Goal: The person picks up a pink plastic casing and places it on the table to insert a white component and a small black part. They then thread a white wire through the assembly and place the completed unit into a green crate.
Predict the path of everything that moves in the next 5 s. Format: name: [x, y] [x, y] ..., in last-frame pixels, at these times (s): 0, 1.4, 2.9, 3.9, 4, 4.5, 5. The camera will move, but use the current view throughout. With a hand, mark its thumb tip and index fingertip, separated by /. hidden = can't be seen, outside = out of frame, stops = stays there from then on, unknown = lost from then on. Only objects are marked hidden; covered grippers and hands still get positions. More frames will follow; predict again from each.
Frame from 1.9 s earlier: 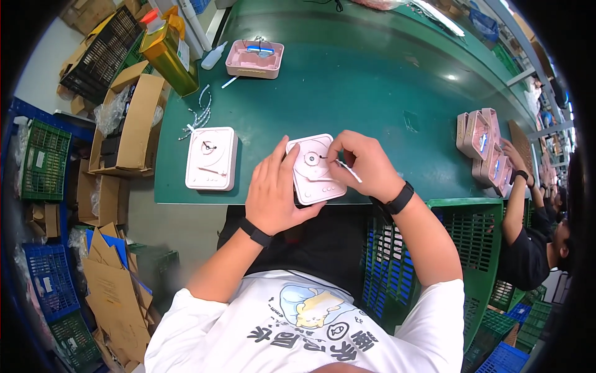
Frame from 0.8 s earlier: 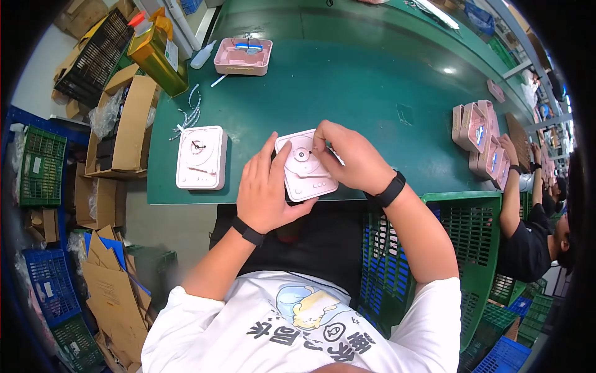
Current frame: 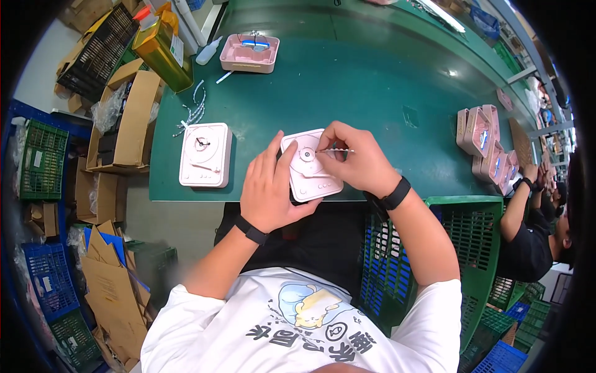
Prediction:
left hand: [313, 197]/[294, 142] [290, 155]/[286, 153] [310, 197]/[308, 140] [301, 146]/[297, 143] [300, 146]/[297, 143] [295, 162]/[287, 162] [302, 189]/[300, 167]
right hand: [322, 157]/[325, 148] [328, 159]/[313, 142] [311, 169]/[314, 161] [336, 162]/[321, 146] [337, 162]/[323, 146] [333, 168]/[316, 148] [319, 168]/[306, 153]

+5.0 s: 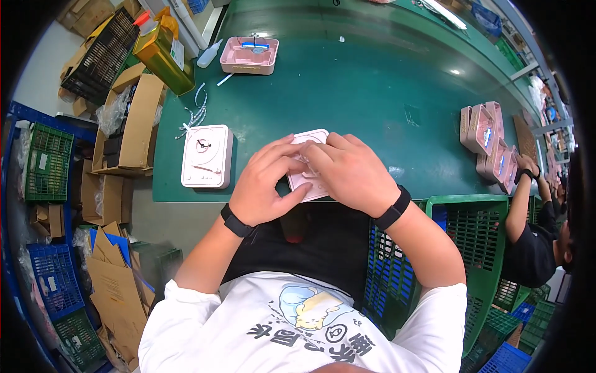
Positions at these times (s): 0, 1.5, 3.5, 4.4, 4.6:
pink plastic casing: [309, 165] [311, 167] [300, 167] [294, 170] [295, 169]
left hand: [303, 189]/[301, 168] [307, 201]/[309, 162] [296, 175]/[292, 172] [295, 174]/[295, 142] [296, 190]/[295, 154]
right hand: [319, 168]/[306, 154] [322, 161]/[323, 153] [320, 178]/[326, 167] [322, 179]/[330, 168] [322, 167]/[322, 148]

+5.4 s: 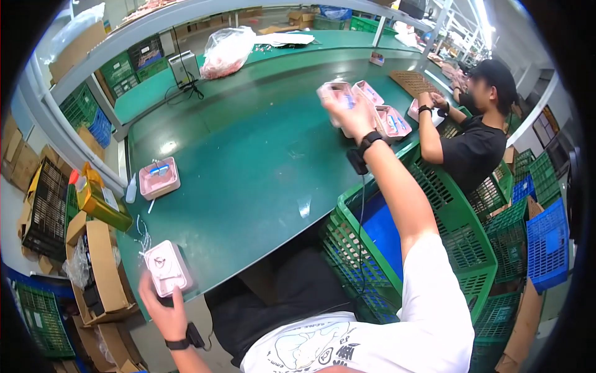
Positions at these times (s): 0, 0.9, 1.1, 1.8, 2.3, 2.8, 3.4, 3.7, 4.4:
pink plastic casing: [338, 99] [330, 134] stops
pink plastic casing: [168, 268] [224, 233] [237, 222] [243, 227] stops
white LED strip: hidden hidden [212, 204] [259, 198] [249, 210] [253, 234] [259, 201] [263, 204] [257, 203]
left hand: [170, 289]/[144, 272] [235, 263]/[206, 219] [221, 226]/[202, 193] [223, 213]/[223, 211] [223, 213]/[222, 212] [223, 212]/[221, 211] [223, 212]/[221, 212] [224, 214]/[221, 212] [227, 215]/[221, 210]
right hand: [326, 105]/[346, 99] [259, 166]/[265, 163] [234, 211]/[233, 200] [254, 211]/[249, 206] [248, 215]/[245, 209] [249, 221]/[245, 215] [249, 214]/[250, 208] [248, 216]/[248, 209] [244, 216]/[245, 209]

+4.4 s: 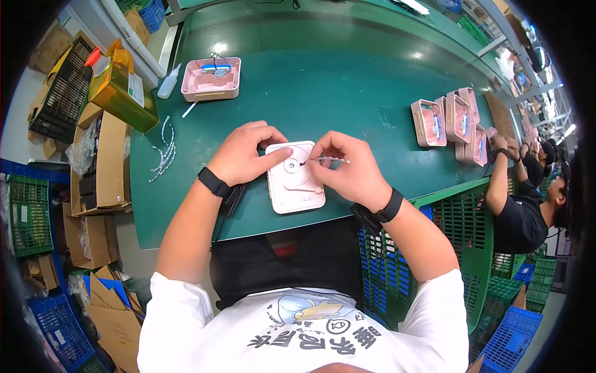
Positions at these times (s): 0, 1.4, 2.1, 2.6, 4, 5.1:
pink plastic casing: [295, 176] [292, 177] [292, 175] [287, 176] [283, 181] [283, 184]
left hand: [287, 154]/[281, 145] [278, 161]/[272, 157] [284, 190]/[279, 153] [294, 209]/[274, 146] [276, 197]/[281, 175] [283, 198]/[280, 153]
right hand: [309, 166]/[315, 159] [312, 179]/[295, 162] [301, 171]/[290, 162] [280, 182]/[288, 175] [299, 180]/[307, 172] [303, 181]/[308, 171]

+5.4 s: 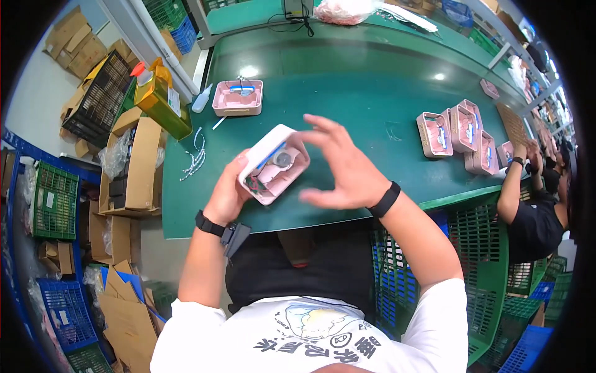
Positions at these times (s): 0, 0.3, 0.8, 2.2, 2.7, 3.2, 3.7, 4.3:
pink plastic casing: [274, 165] [280, 198] [440, 128] stops
pink plastic casing: hidden hidden hidden [385, 235] [458, 236] [284, 197] [249, 198] [256, 198]
pink plastic casing: hidden hidden hidden [380, 256] [451, 267] [337, 201] [313, 176] [310, 179]
left hand: [257, 167]/[273, 155] [241, 160]/[279, 164] [289, 186]/[296, 188] [293, 212]/[288, 212] [287, 218]/[287, 215] [277, 197]/[260, 158] [244, 194]/[223, 171] [235, 53]/[231, 36]
right hand: [306, 182]/[302, 141] [301, 211]/[275, 169] [428, 133]/[457, 128] [391, 227]/[394, 235] [476, 238]/[475, 229] [287, 173]/[301, 171] [318, 122]/[322, 112] [309, 171]/[321, 147]

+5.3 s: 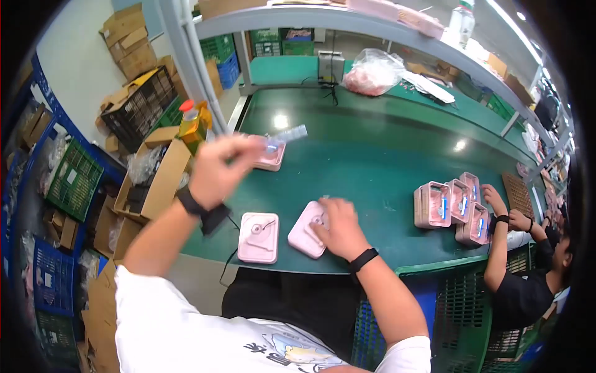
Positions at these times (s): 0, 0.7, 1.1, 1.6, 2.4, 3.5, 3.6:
pink plastic casing: [311, 229] [298, 225] stops
white LED strip: [282, 138] [259, 225] [275, 228] [296, 217] [294, 217] [292, 210] [292, 210]
left hand: [254, 152]/[260, 144] [269, 237]/[263, 222] [280, 232]/[275, 225] [275, 225]/[274, 224] stops
right hand: [313, 225]/[320, 202] [291, 227]/[288, 221] [289, 220]/[290, 215] [289, 224]/[286, 220] [284, 223]/[283, 220] [280, 219]/[284, 219] [280, 219]/[283, 219]

